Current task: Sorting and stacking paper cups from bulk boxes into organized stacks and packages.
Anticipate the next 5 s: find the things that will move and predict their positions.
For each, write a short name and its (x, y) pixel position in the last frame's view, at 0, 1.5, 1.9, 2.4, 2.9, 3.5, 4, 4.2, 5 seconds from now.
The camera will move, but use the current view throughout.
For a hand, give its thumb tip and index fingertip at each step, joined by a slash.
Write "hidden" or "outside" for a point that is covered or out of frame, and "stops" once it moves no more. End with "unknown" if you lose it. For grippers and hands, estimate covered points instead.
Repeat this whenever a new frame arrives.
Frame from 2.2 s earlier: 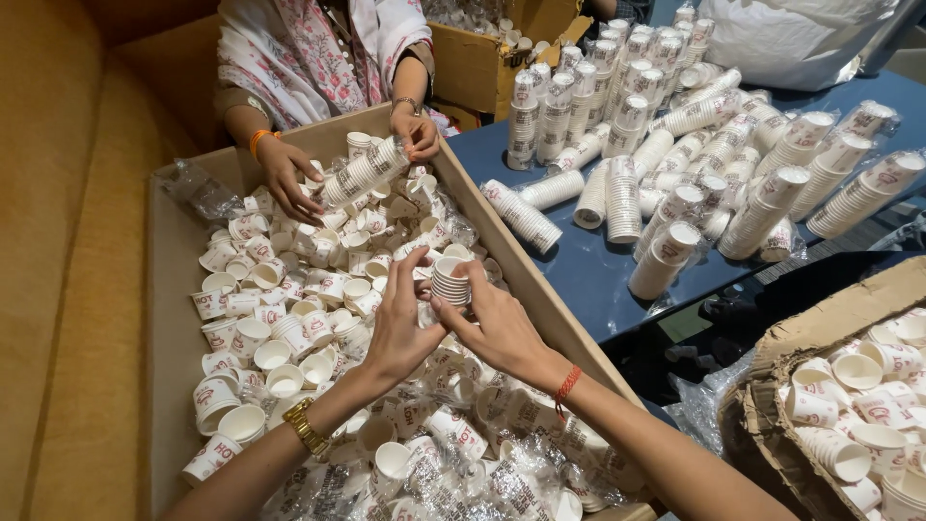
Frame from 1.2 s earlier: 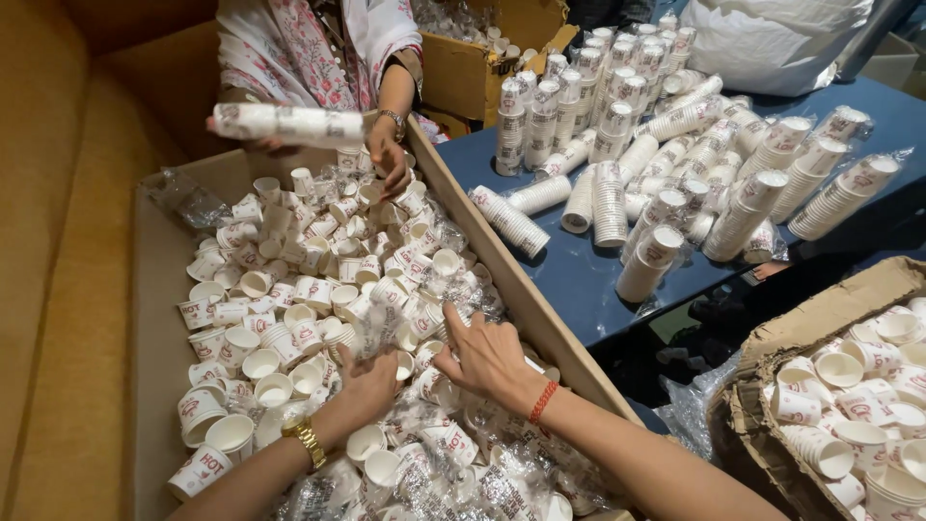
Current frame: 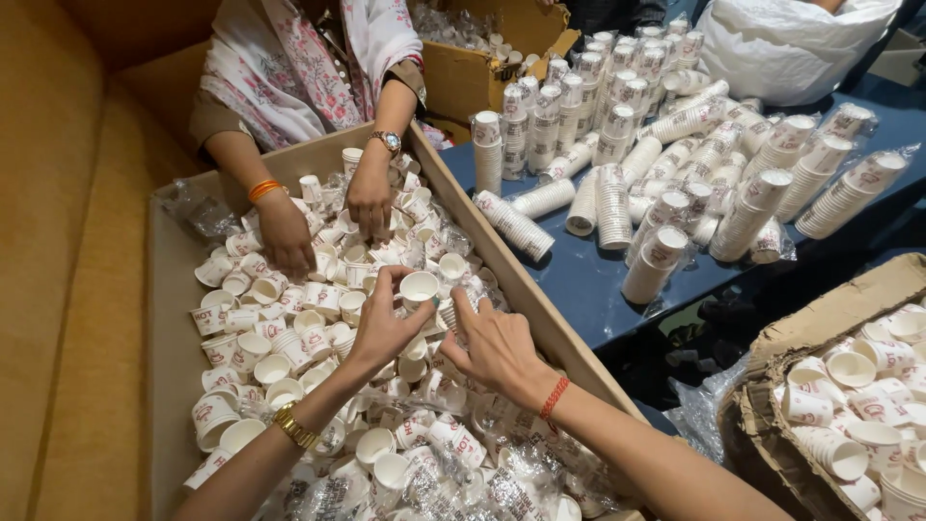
stack of white paper cups: (453, 314) (450, 287) (445, 288) (440, 306) (447, 306) (670, 236) (614, 301) (603, 288) (561, 276)
white paper cup with red print: hidden (402, 346) (378, 282) (406, 271) hidden hidden hidden hidden hidden
left hand: (430, 302)/(413, 275) (401, 392)/(417, 345) (377, 319)/(394, 290) (400, 272)/(398, 267) (447, 315)/(444, 309) (400, 376)/(397, 357) (388, 380)/(402, 365) (389, 382)/(396, 368) (338, 297)/(331, 256)
right hand: (445, 334)/(461, 292) (447, 324)/(457, 268) (443, 328)/(453, 271) (442, 339)/(450, 282) (453, 341)/(463, 271) (660, 258)/(692, 203) (608, 308)/(631, 278) (603, 298)/(620, 255) (737, 263)/(719, 217)

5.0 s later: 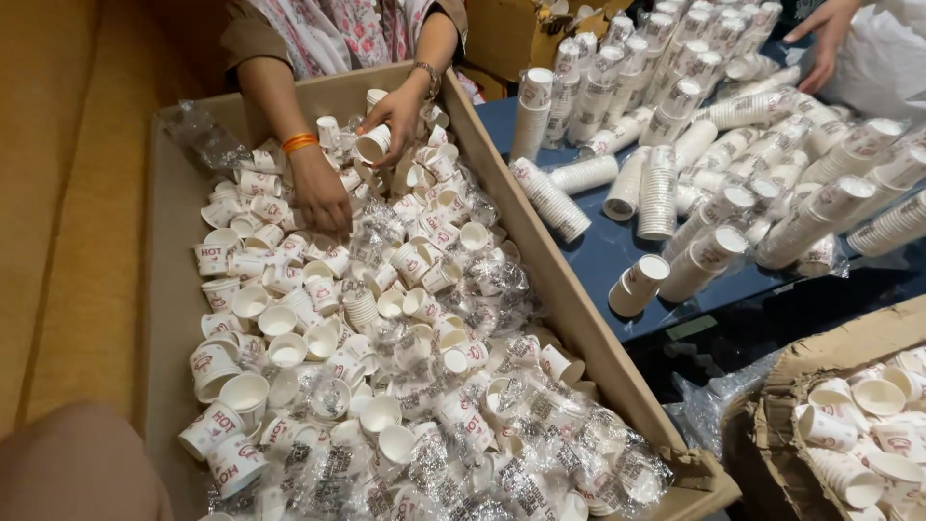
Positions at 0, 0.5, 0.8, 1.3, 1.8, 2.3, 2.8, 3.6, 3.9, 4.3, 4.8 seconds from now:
short stack of printed paper cups: hidden hidden hidden hidden hidden hidden hidden (434, 291) (454, 285) (449, 288) (475, 255)
left hand: (400, 273)/(396, 224) (338, 254)/(333, 225) (326, 272)/(318, 238) (340, 251)/(323, 211) (373, 259)/(340, 197) (388, 401)/(306, 293) (426, 282)/(419, 278) (410, 305)/(411, 244) (444, 281)/(415, 205) (421, 290)/(429, 244) (437, 293)/(442, 235)
right hand: (865, 300)/(860, 246) (748, 290)/(744, 268) (739, 289)/(739, 270) (739, 245)/(743, 230) (741, 244)/(758, 231) (668, 335)/(715, 324) (513, 330)/(511, 308) (497, 320)/(493, 304) (447, 319)/(455, 253) (449, 307)/(471, 276) (458, 260)/(483, 251)

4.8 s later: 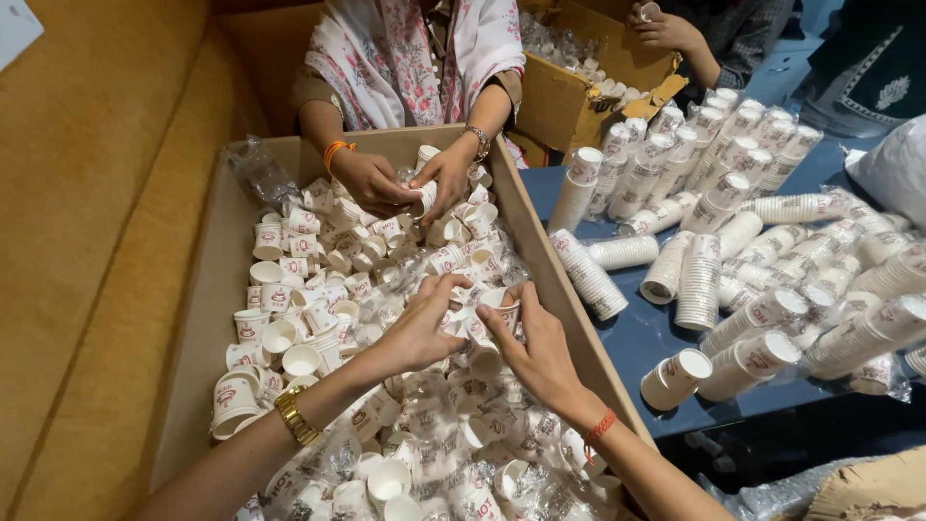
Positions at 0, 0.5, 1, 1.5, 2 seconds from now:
short stack of printed paper cups: (498, 310) (499, 326) (491, 309) (461, 316) (472, 353)
left hand: (456, 341)/(469, 285) (465, 354)/(516, 297) (471, 312)/(473, 320) (482, 340)/(486, 291) (447, 323)/(449, 339)
right hand: (481, 313)/(506, 307) (478, 342)/(479, 349) (487, 324)/(481, 300) (486, 339)/(488, 318) (490, 352)/(485, 342)

